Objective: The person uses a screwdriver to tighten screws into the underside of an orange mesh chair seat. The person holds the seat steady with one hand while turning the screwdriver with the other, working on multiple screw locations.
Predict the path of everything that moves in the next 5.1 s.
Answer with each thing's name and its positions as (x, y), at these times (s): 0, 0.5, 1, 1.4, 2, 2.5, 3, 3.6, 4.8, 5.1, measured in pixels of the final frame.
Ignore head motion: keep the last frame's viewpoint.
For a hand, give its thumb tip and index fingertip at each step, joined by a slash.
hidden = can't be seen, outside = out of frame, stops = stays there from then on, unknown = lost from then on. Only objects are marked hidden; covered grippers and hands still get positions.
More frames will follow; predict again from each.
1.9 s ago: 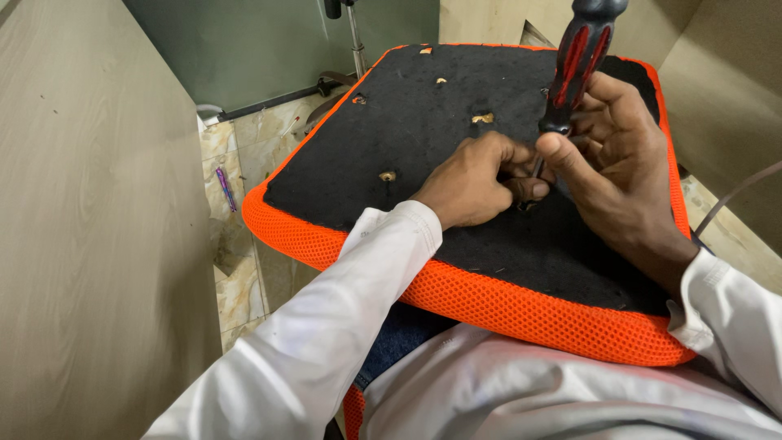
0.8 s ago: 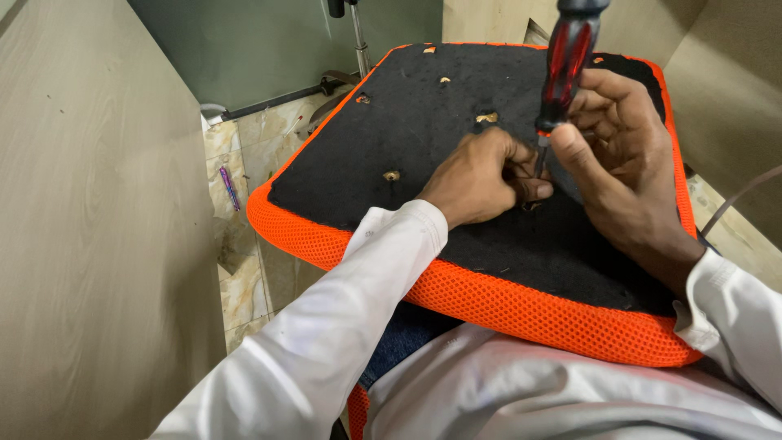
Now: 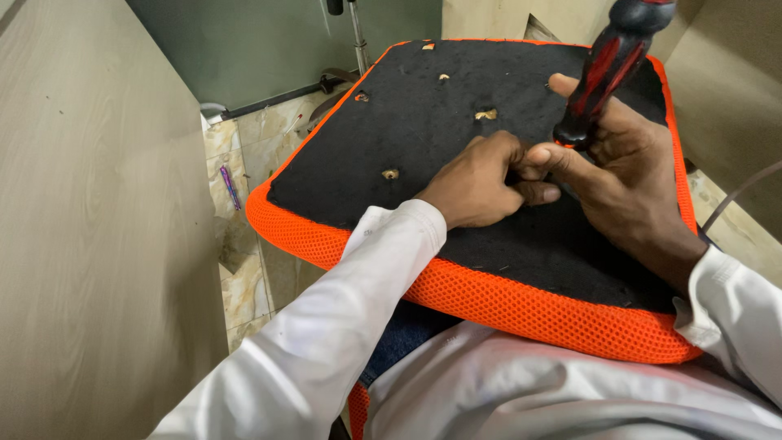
red and black screwdriver: (590, 101) (575, 99) (564, 93) (564, 98) (567, 98) (558, 93) (560, 93) (562, 94) (576, 92) (575, 91)
left hand: (557, 194)/(528, 174) (547, 198)/(513, 194) (541, 190)/(525, 189) (557, 198)/(516, 188) (546, 195)/(521, 189) (546, 186)/(542, 178) (552, 191)/(549, 175) (547, 187)/(558, 170) (556, 187)/(537, 186) (559, 185)/(535, 174)
right hand: (540, 153)/(554, 85) (548, 135)/(558, 87) (546, 140)/(556, 92) (547, 143)/(564, 92) (553, 139)/(570, 96) (568, 123)/(565, 87) (562, 134)/(562, 91) (565, 129)/(561, 98) (551, 135)/(541, 111) (553, 133)/(542, 113)

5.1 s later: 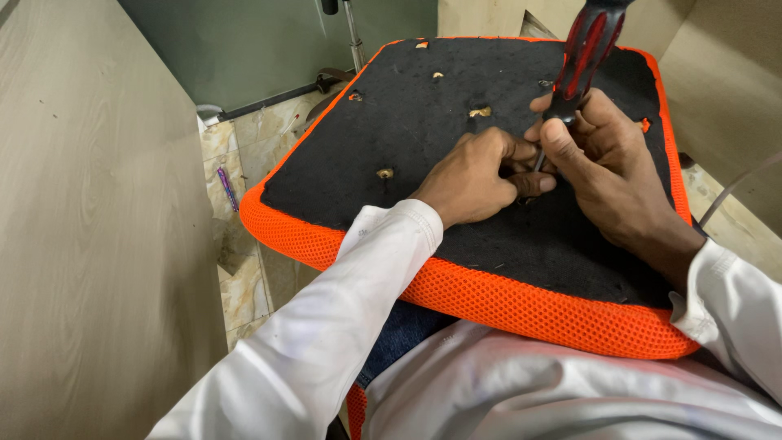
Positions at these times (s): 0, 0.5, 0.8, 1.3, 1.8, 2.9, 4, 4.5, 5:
red and black screwdriver: (569, 89) (571, 89) (572, 88) (574, 91) (575, 85) (567, 91) (574, 91) (578, 91) (590, 82)
orange mesh chair seat: (469, 191) (470, 190) (469, 191) (468, 191) (468, 187) (468, 189) (473, 188) (490, 182) (498, 174)
left hand: (554, 183)/(531, 172) (550, 186)/(532, 185) (548, 186)/(524, 191) (552, 186)/(534, 186) (547, 179)/(535, 178) (547, 185)/(540, 176) (542, 184)/(536, 176) (553, 187)/(535, 192) (553, 186)/(548, 179)
right hand: (548, 131)/(536, 111) (549, 129)/(538, 110) (549, 128)/(538, 109) (550, 124)/(561, 92) (567, 117)/(572, 81) (559, 120)/(571, 71) (564, 120)/(533, 117) (578, 107)/(541, 129) (593, 97)/(550, 116)

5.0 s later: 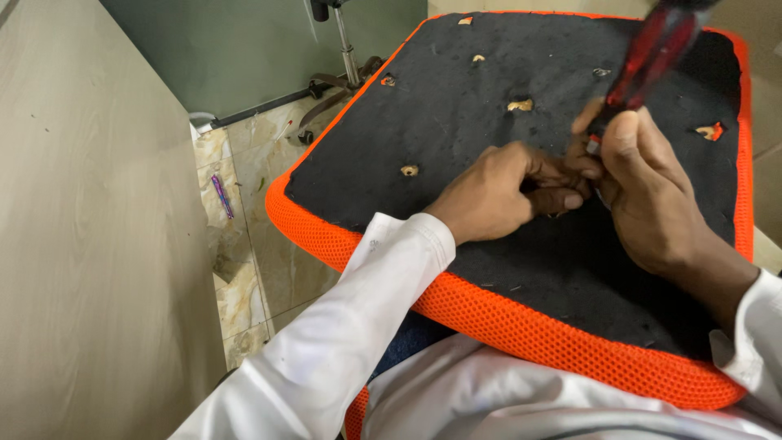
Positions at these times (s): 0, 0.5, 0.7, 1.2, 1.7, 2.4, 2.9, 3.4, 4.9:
red and black screwdriver: (626, 95) (643, 93) (644, 95) (646, 96) (649, 100) (648, 103) (659, 89) (644, 74) (613, 81)
orange mesh chair seat: (517, 187) (519, 185) (521, 184) (526, 189) (526, 189) (526, 189) (525, 181) (523, 174) (494, 170)
left hand: (578, 203)/(571, 193) (568, 206)/(569, 174) (544, 221)/(546, 178) (442, 165)/(430, 131) (509, 227)/(506, 210) (420, 120)/(401, 124) (319, 126)/(330, 146) (291, 166)/(302, 164) (256, 230)/(248, 240)
right hand: (630, 114)/(577, 130) (602, 126)/(587, 124) (596, 130)/(598, 116) (599, 129)/(600, 117) (605, 128)/(607, 118) (605, 129)/(606, 119) (607, 122)/(611, 116) (600, 120)/(586, 115) (585, 130)/(567, 117)

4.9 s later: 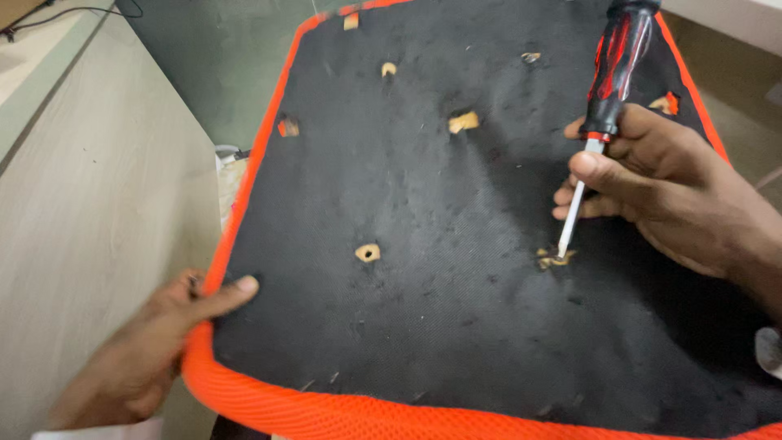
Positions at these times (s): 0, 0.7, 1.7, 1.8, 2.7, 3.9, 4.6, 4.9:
red and black screwdriver: (606, 103) (574, 113) (584, 113) (586, 114) (616, 115) (589, 120) stops
orange mesh chair seat: (483, 208) (514, 211) (519, 209) (519, 209) (519, 213) (524, 223) stops
pair of black bolts: hidden hidden (516, 210) (514, 214) (518, 219) (513, 226) stops
left hand: (249, 281)/(246, 286) (490, 158)/(515, 147) (586, 226)/(568, 185) (584, 229)/(567, 189) (590, 231)/(578, 188) (581, 238)/(583, 212) (577, 243)/(578, 216) (578, 244)/(570, 220)
right hand: (580, 157)/(562, 141) (562, 186)/(537, 149) (568, 186)/(538, 126) (581, 189)/(553, 133) (604, 159)/(577, 147) (587, 170)/(571, 97) (594, 173)/(567, 108) (574, 198)/(556, 138)

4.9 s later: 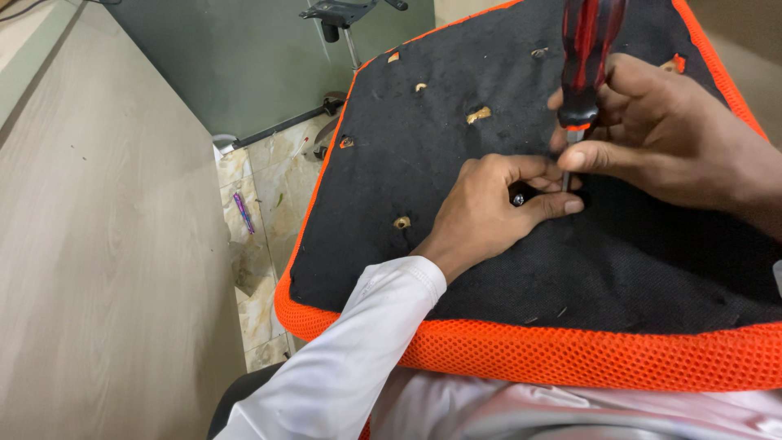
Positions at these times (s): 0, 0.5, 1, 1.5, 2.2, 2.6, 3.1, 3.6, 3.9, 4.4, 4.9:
red and black screwdriver: (582, 89) (566, 92) (564, 97) (585, 102) (573, 90) (568, 95) (558, 97) (558, 99) (555, 97) (565, 100) (572, 96)
right hand: (572, 165)/(554, 109) (573, 147)/(543, 106) (573, 154)/(542, 98) (575, 167)/(556, 125) (574, 143)/(549, 110) (575, 153)/(556, 112) (573, 152)/(555, 102) (568, 149)/(549, 94) (564, 172)/(539, 119) (567, 155)/(541, 114) (573, 146)/(554, 111)

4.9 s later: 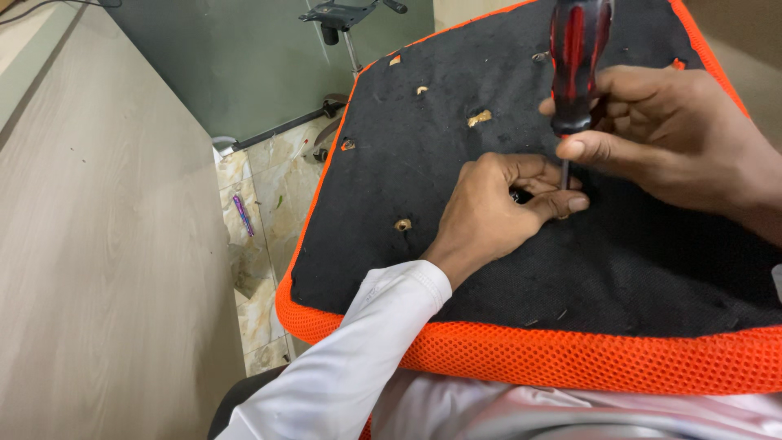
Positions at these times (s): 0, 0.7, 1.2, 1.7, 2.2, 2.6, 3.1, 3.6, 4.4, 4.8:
red and black screwdriver: (574, 98) (564, 79) (590, 91) (588, 96) (589, 92) (592, 105) (615, 88) (599, 82) (590, 81) (591, 85)
orange mesh chair seat: (522, 196) (528, 192) (526, 191) (514, 194) (502, 197) stops
right hand: (575, 147)/(556, 112) (564, 116)/(548, 75) (589, 127)/(556, 123) (583, 128)/(565, 127) (587, 103)/(569, 107) (568, 153)/(573, 128) (594, 120)/(599, 100) (583, 101)/(599, 45) (586, 105)/(595, 6) (572, 102)/(586, 10)

